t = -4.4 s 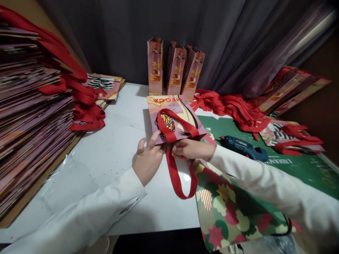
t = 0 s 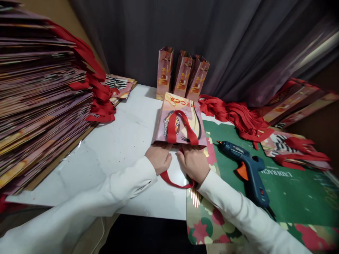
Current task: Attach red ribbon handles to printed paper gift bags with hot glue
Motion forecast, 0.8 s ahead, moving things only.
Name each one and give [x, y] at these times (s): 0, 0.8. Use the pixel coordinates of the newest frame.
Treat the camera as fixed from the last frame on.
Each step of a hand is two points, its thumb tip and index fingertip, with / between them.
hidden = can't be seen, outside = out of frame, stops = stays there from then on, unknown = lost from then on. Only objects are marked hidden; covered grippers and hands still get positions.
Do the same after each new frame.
left hand: [169, 153]/[172, 144] [156, 150]/[158, 148]
right hand: [178, 152]/[181, 146] [189, 152]/[186, 152]

